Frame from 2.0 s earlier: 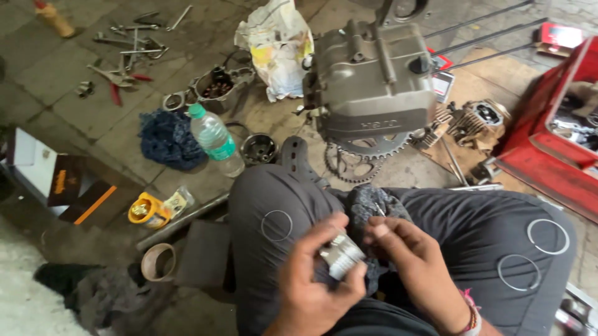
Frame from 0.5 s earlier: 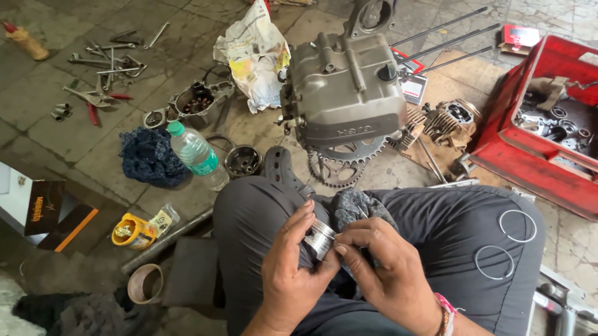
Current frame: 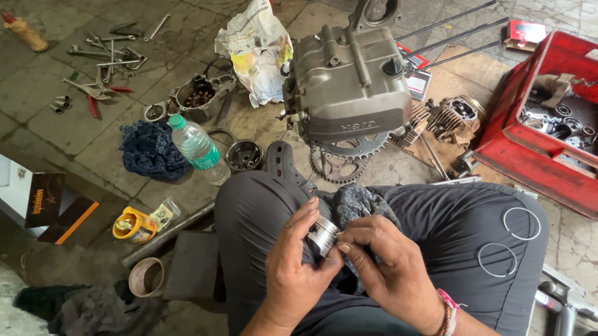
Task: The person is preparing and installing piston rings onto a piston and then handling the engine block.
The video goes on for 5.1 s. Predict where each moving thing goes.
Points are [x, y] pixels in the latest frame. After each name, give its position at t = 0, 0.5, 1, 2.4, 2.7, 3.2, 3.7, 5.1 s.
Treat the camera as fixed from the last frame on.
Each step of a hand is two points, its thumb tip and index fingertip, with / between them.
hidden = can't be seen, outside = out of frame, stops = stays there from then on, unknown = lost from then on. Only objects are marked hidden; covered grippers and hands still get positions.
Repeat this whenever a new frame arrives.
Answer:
silver piston: [322, 236] [325, 236] [322, 236] [335, 238] [348, 253] [356, 248] [349, 240] [332, 224]
left hand: [335, 243]/[314, 212] [337, 245]/[316, 212] [340, 247]/[317, 209] [320, 230]/[332, 216] [347, 264]/[347, 228] [365, 265]/[353, 221] [368, 254]/[346, 222] [333, 234]/[330, 207]
right hand: [345, 250]/[347, 238] [345, 249]/[347, 237] [347, 252]/[342, 235] [360, 248]/[358, 239] [376, 249]/[358, 235] [358, 264]/[359, 233] [373, 262]/[368, 253] [442, 255]/[447, 237]

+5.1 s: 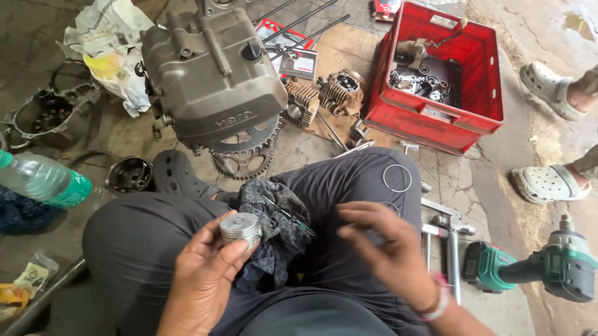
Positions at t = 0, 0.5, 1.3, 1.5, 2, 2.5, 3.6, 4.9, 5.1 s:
silver piston: [240, 231] [223, 226] [134, 203] [134, 202] [130, 199] [130, 197] [129, 202] [128, 199] [125, 198]
grey piston ring: [387, 211] [386, 220] [247, 210] [209, 207] [102, 199] stops
left hand: [240, 242]/[236, 214] [224, 239]/[219, 208] [146, 214]/[120, 188] [147, 214]/[117, 184] [147, 212]/[118, 182] [148, 210]/[124, 184] [116, 206]/[114, 192] [119, 211]/[116, 201] [122, 214]/[117, 202]
right hand: [344, 234]/[344, 216] [410, 234]/[395, 220] [246, 224]/[244, 220] [183, 210]/[187, 202] [145, 207]/[139, 195] [150, 199]/[144, 192] [147, 198]/[144, 189] [152, 203]/[147, 193] [147, 204]/[139, 196]

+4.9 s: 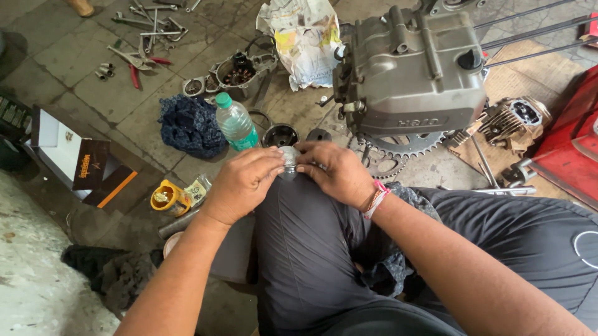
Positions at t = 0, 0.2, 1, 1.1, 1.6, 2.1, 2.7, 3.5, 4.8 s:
right hand: [302, 172]/[300, 162] [301, 172]/[299, 162] [299, 174]/[295, 166] [300, 172]/[298, 167] [303, 172]/[301, 166] [301, 170]/[302, 163] [300, 166]/[296, 153] [298, 164]/[293, 149] [297, 162]/[293, 143]

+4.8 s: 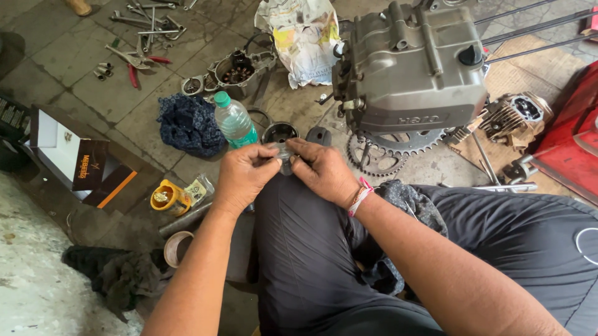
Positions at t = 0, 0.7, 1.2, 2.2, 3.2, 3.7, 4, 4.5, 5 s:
left hand: [278, 161]/[277, 153] [278, 161]/[278, 154] [278, 162]/[277, 153] [280, 164]/[279, 152] [280, 166]/[277, 153] [281, 167]/[277, 152] [281, 167]/[277, 152] [286, 170]/[279, 152] [290, 173]/[281, 142]

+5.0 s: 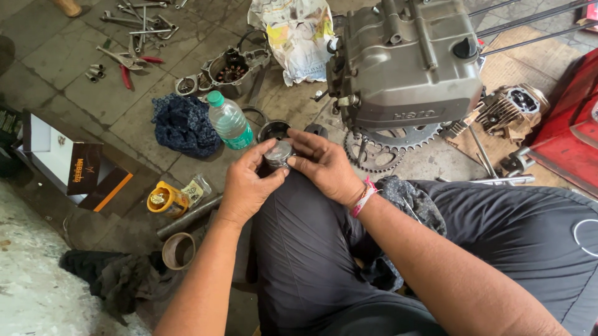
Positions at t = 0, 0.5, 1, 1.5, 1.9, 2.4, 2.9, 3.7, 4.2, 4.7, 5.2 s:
silver piston: [278, 155] [279, 156] [263, 152] [319, 167] [428, 240] [439, 243] [395, 220] [275, 151] [272, 151] [273, 156] [274, 157]
bright silver piston ring: [588, 237] [588, 237] [588, 237] [588, 237] [579, 224] [496, 249] [408, 219] [274, 144] [271, 144] stops
left hand: [286, 171]/[275, 141] [290, 173]/[271, 135] [271, 162]/[258, 134] [325, 189]/[310, 138] [433, 265]/[424, 198] [438, 271]/[440, 199] [392, 246]/[396, 204] [287, 166]/[275, 136] [284, 165]/[268, 132] [264, 160]/[264, 137] [261, 163]/[266, 149]
right hand: [293, 161]/[291, 130] [292, 164]/[293, 134] [442, 227]/[436, 208] [567, 255]/outside [550, 244]/[580, 219] [486, 279]/[491, 231] [408, 249]/[406, 226] [291, 162]/[288, 150] stops

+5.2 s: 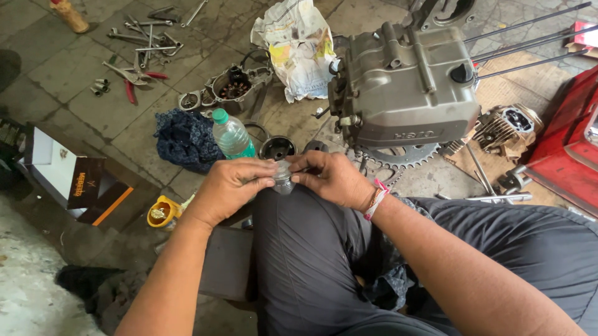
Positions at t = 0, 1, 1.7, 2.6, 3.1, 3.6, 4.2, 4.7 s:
silver piston: [282, 176] [280, 170] [281, 170] [282, 172] [278, 172] [292, 171] [471, 234] [498, 240]
left hand: [270, 183]/[274, 168] [277, 183]/[275, 179] [277, 184]/[275, 179] [276, 185]/[273, 178] [273, 190]/[270, 181] [283, 186]/[278, 170] [467, 260]/[479, 207] [498, 268]/[515, 221]
right hand: [296, 179]/[293, 171] [289, 187]/[290, 172] [295, 186]/[298, 183] [292, 188]/[294, 178] [292, 189]/[289, 180] [294, 191]/[299, 154] [485, 249]/[468, 216] [516, 248]/[496, 224]

